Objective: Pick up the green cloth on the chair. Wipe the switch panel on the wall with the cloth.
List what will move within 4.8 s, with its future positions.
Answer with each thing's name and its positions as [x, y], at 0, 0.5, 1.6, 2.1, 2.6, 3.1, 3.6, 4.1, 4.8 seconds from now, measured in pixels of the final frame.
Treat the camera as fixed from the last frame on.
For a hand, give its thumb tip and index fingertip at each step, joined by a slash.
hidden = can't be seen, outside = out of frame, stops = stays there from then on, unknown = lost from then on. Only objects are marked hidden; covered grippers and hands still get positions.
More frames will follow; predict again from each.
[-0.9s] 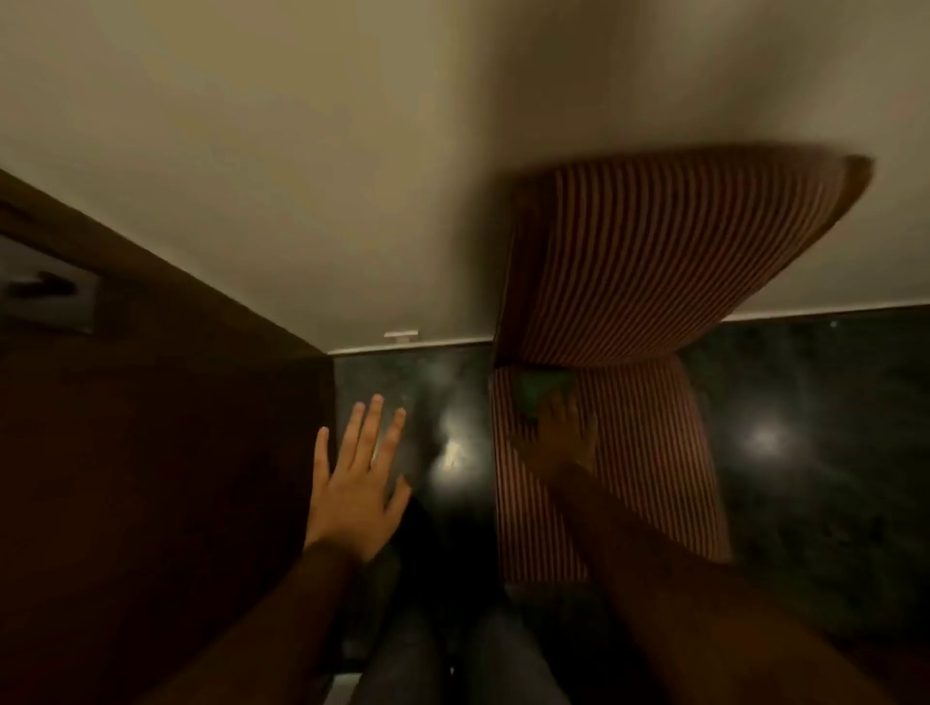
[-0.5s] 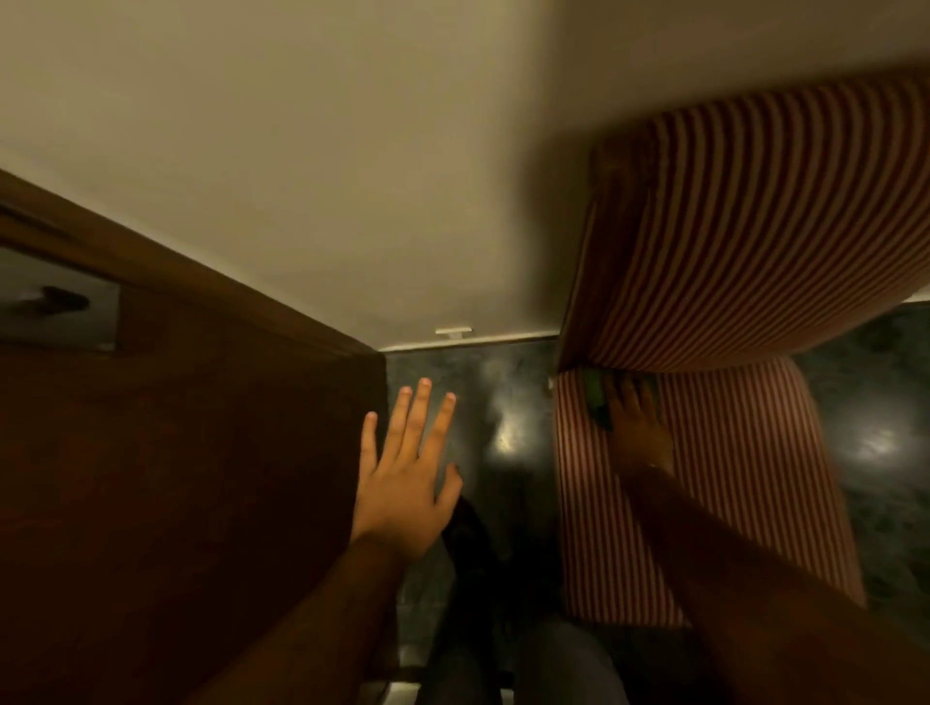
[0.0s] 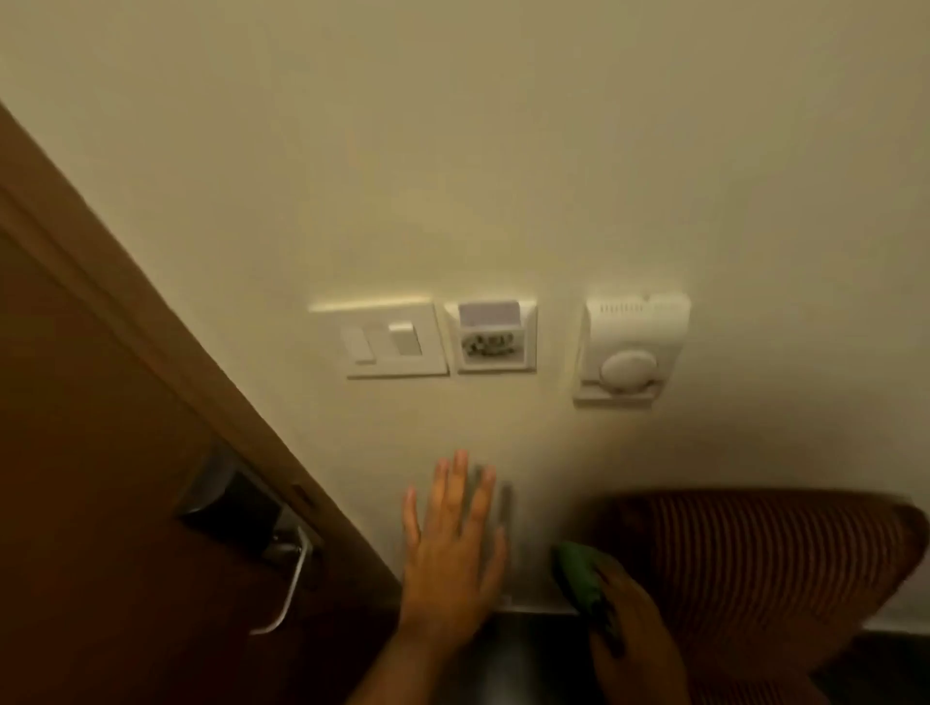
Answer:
green cloth: [581, 577] [527, 382] [455, 390] [458, 388] [457, 383] [465, 377] [445, 375] [442, 377] [511, 377]
left hand: [500, 530]/[481, 461] [371, 16]/outside [360, 44]/outside [358, 53]/[328, 26] [355, 52]/[321, 12] [357, 54]/[329, 21] [360, 55]/[329, 15] [364, 63]/[336, 43] [365, 63]/[340, 42]
right hand: [597, 600]/[584, 552] [496, 429]/[534, 397] [448, 396]/[438, 363] [442, 391]/[440, 357] [451, 403]/[448, 351] [459, 392]/[468, 367] [432, 396]/[445, 368] [437, 382]/[442, 366] [503, 379]/[507, 377]

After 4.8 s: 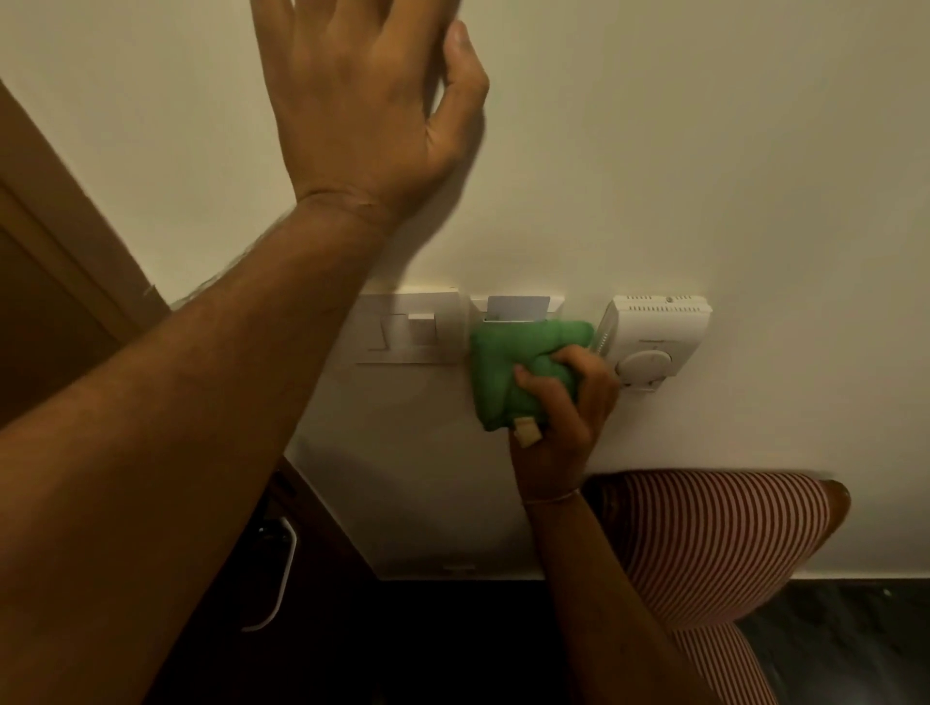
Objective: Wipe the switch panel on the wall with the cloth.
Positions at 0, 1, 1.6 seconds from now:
green cloth: [525, 371] [517, 409] [855, 338]
left hand: [434, 32]/[403, 4] [439, 15]/outside [463, 286]/[415, 159]
right hand: [517, 373]/[526, 371] [514, 422]/[521, 405] [817, 354]/[880, 319]

